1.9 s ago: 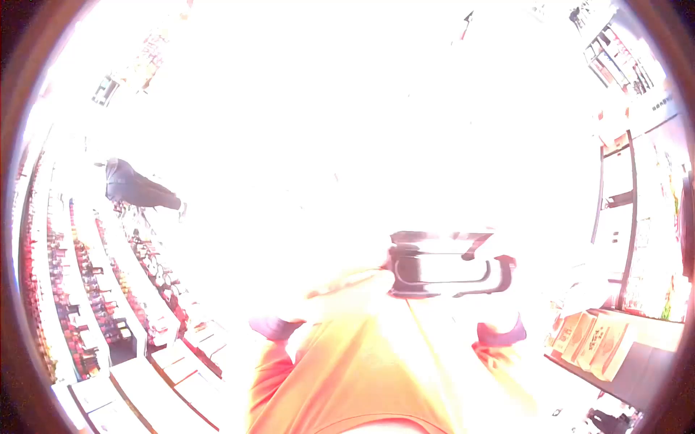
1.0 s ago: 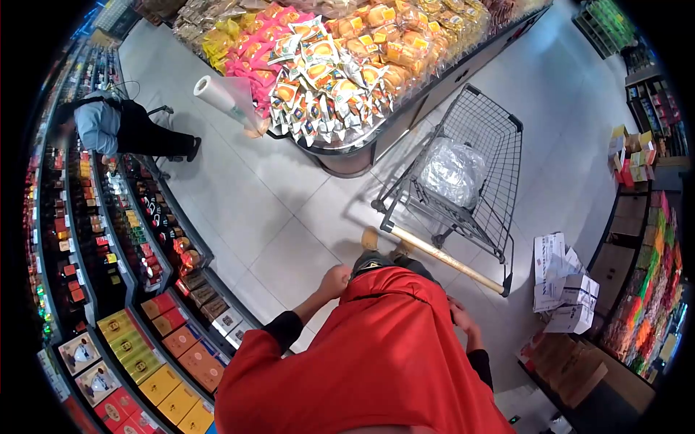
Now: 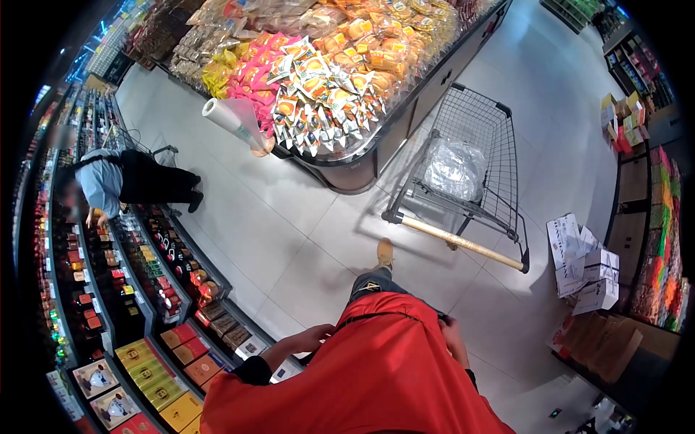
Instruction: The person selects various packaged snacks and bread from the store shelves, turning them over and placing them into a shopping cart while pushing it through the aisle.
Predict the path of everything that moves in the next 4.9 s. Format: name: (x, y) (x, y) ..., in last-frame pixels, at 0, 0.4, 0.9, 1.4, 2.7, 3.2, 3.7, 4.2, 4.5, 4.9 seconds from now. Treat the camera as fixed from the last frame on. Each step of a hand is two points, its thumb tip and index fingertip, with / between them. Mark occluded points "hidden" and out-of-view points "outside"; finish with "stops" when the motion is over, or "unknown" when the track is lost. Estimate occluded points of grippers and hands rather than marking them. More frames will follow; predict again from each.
black smartphone: (443, 318) (423, 349) hidden hidden hidden hidden hidden hidden hidden hidden
wire shopping cart: (467, 171) (467, 171) (467, 171) (467, 171) (471, 155) (468, 149) (466, 131) (457, 135) (461, 131) (473, 121)
small white and orange snack packet: hidden hidden hidden hidden (344, 71) (344, 65) (430, 159) (437, 179) (440, 175) (433, 178)
left hand: (336, 343)/(339, 334) (316, 359)/(315, 348) (308, 377)/(306, 366) (314, 352)/(315, 344) (349, 85)/(356, 67) (348, 72)/(355, 60) (423, 161)/(430, 151) (420, 196)/(417, 186) (420, 199)/(419, 191) (428, 194)/(415, 192)
right hand: (439, 319)/(438, 318) (422, 351)/(425, 344) (430, 331)/(433, 321) (444, 248)/(438, 246) (511, 236)/(500, 235) (494, 234)/(478, 244) (441, 150)/(440, 152) (435, 169)/(449, 175) (439, 165)/(453, 174) (437, 169)/(441, 180)

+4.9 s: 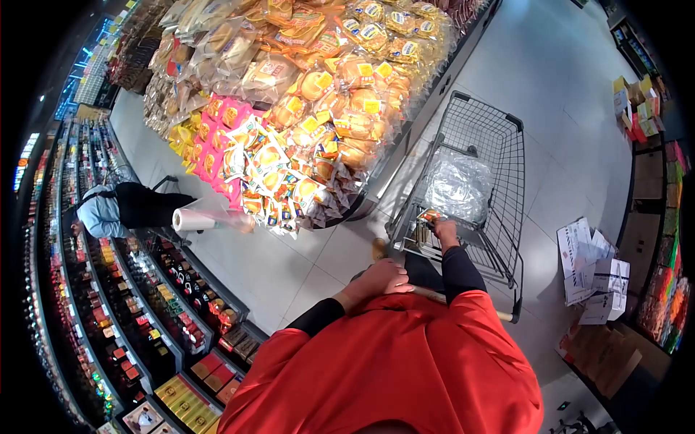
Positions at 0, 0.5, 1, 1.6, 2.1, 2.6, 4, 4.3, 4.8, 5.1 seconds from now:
wire shopping cart: (469, 193) (491, 178) (501, 166) (508, 151) (507, 141) (507, 132) (532, 87) stops
small white and orange snack packet: (431, 217) (513, 156) stops
wrapped bun with yellow label: hidden (363, 127) (354, 129) (440, 154) (457, 178) (463, 176) (492, 123) stops
yellow pastry packet with blue label: hidden hidden hidden hidden hidden (403, 55) (395, 53) (389, 31) (400, 23) (469, 75)
left hand: (410, 289)/(398, 284) (425, 268)/(414, 259) (450, 233)/(450, 217) (440, 189)/(448, 178) (452, 180)/(450, 159) (451, 200)/(452, 181) (428, 56)/(420, 36) (403, 24)/(384, 13) (411, 17)/(406, 6) (462, 65)/(453, 50)
right hand: (434, 215)/(439, 225) (409, 161)/(413, 144) (371, 132)/(375, 117) (469, 159)/(467, 157) (474, 182)/(482, 170) (478, 167)/(477, 164) (481, 132)/(480, 132) (462, 91)/(456, 89) (460, 60)/(451, 58) (477, 58)/(474, 54)

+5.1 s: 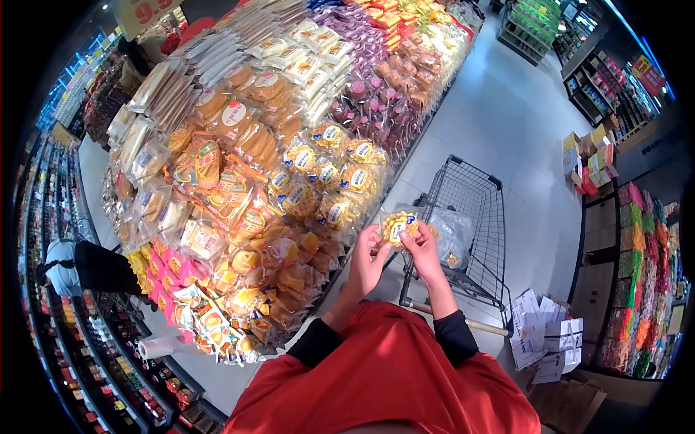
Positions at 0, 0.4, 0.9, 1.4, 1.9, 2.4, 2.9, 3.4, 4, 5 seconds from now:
wire shopping cart: (459, 239) (459, 239) (480, 226) (477, 221) (477, 221) (477, 221) (477, 221) (477, 221) (484, 222) (475, 218)
yellow pastry packet with blue label: (400, 227) (424, 245) (429, 257) (427, 252) (434, 247) hidden hidden hidden hidden hidden
wrapped round brown cake: (233, 115) (233, 115) (233, 115) (233, 115) (233, 115) (238, 110) (255, 88) (441, 197) (455, 230) (444, 236)
left hand: (385, 245)/(378, 227) (406, 258)/(407, 247) (430, 288)/(427, 278) (424, 253)/(421, 244) (311, 163)/(305, 152) (255, 114)/(231, 105) (279, 95)/(247, 72) (440, 217)/(447, 188) (429, 250)/(425, 234) (428, 251)/(428, 241)
right hand: (403, 231)/(403, 220) (431, 251)/(435, 238) (439, 255)/(438, 250) (435, 254)/(434, 251) (439, 250)/(436, 245) (435, 237)/(432, 232) (439, 215)/(433, 211) (446, 204)/(444, 190) (456, 234)/(458, 222) (446, 247)/(441, 242)

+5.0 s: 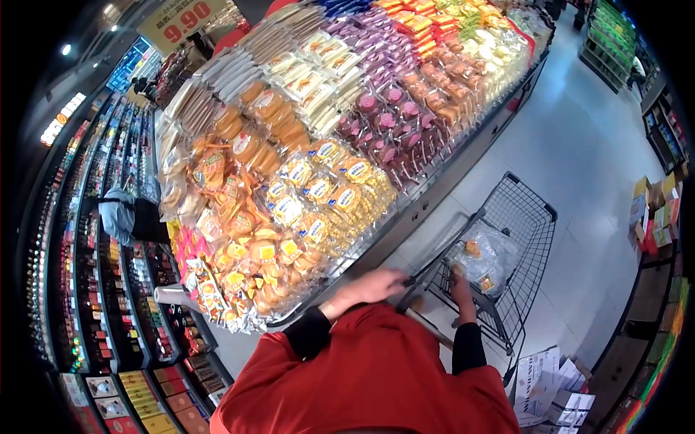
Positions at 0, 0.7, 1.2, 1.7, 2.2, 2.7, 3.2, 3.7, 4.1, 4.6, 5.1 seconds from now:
wire shopping cart: (494, 260) (507, 252) stops
wrapped round brown cake: (456, 271) (479, 240) stops
wrapped dark cake with pink label: (367, 144) (377, 141) (380, 146) (415, 227) (488, 250) (489, 264) (483, 266) (480, 247) stops
cream-white cake packet: hidden hidden hidden hidden hidden (276, 86) (285, 69) (288, 68) (325, 67) (468, 218) (479, 227)
left hand: (400, 288)/(406, 277) (388, 151)/(379, 139) (364, 142)/(358, 133) (416, 225)/(417, 209) (429, 285)/(440, 271) (417, 263)/(427, 246) (301, 79)/(295, 68) (287, 74)/(290, 64) (322, 76)/(322, 63) (453, 225)/(467, 215) (462, 221)/(464, 205)
right hand: (453, 284)/(450, 277) (451, 272)/(453, 269) (463, 258)/(461, 259) (428, 231)/(438, 212) (481, 250)/(490, 244) (479, 264)/(488, 263) (477, 265)/(485, 261) (476, 267)/(482, 265) (475, 255)/(477, 254) (481, 222)/(477, 215) (483, 237)/(489, 222)

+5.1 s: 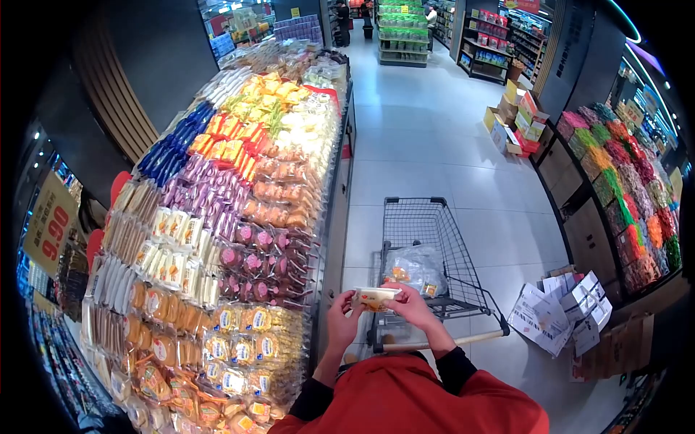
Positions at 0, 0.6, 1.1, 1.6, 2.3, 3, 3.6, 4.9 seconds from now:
wire shopping cart: (425, 267) (424, 265) (424, 256) (422, 251) (406, 244) (406, 244) (406, 244) (418, 214)
cream-white cake packet: (377, 298) (418, 298) (410, 294) (408, 285) (406, 284) hidden hidden hidden
wrapped dark cake with pink label: hidden hidden hidden (280, 273) (279, 272) (284, 270) (394, 266) (413, 258)
left hand: (361, 304)/(354, 291) (397, 343)/(392, 339) (395, 332)/(392, 333) (393, 325)/(393, 322) (277, 268)/(266, 257) (286, 251)/(274, 242) (374, 271)/(372, 262) (390, 266)/(386, 270)
right hand: (385, 303)/(382, 289) (421, 300)/(423, 292) (415, 298)/(412, 292) (413, 288)/(411, 283) (415, 292)/(409, 290) (392, 276)/(393, 277) (372, 254)/(371, 236) (418, 252)/(413, 250)

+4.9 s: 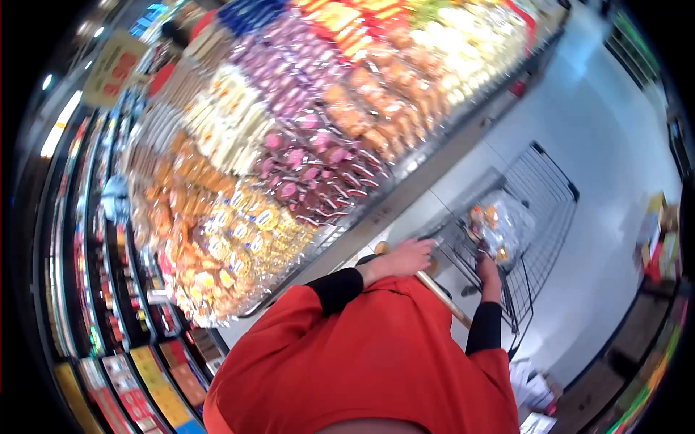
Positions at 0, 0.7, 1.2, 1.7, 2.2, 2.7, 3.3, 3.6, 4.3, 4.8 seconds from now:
wire shopping cart: (514, 233) (516, 205) (516, 205) (516, 205) (516, 205) (516, 205) (520, 186) stops
wrapped dark cake with pink label: (482, 248) (507, 218) (507, 218) (507, 218) (507, 218) (507, 218) (507, 218) (507, 218) (507, 218) hidden
lilac snack packet: hidden (267, 63) (263, 52) (361, 111) (440, 188) (480, 202) (488, 217) (489, 211) (502, 192) (502, 192)
red and yellow snack packet: hidden hidden hidden hidden hidden (334, 23) (334, 23) (334, 23) (341, 22) (435, 79)
left hand: (427, 264)/(421, 262) (281, 67)/(267, 53) (274, 51)/(266, 40) (353, 102)/(372, 95) (422, 200)/(437, 184) (430, 235)/(450, 218) (426, 201)/(434, 190) (372, 111)/(372, 96) (340, 26)/(335, 15) (404, 74)/(413, 59)
right hand: (478, 263)/(478, 255) (450, 238)/(454, 231) (451, 235)/(457, 225) (451, 214)/(456, 207) (445, 186)/(441, 180) (490, 208)/(489, 199) (486, 222)/(486, 215) (485, 218)/(486, 212) (464, 203)/(464, 196) (472, 136)/(466, 126)

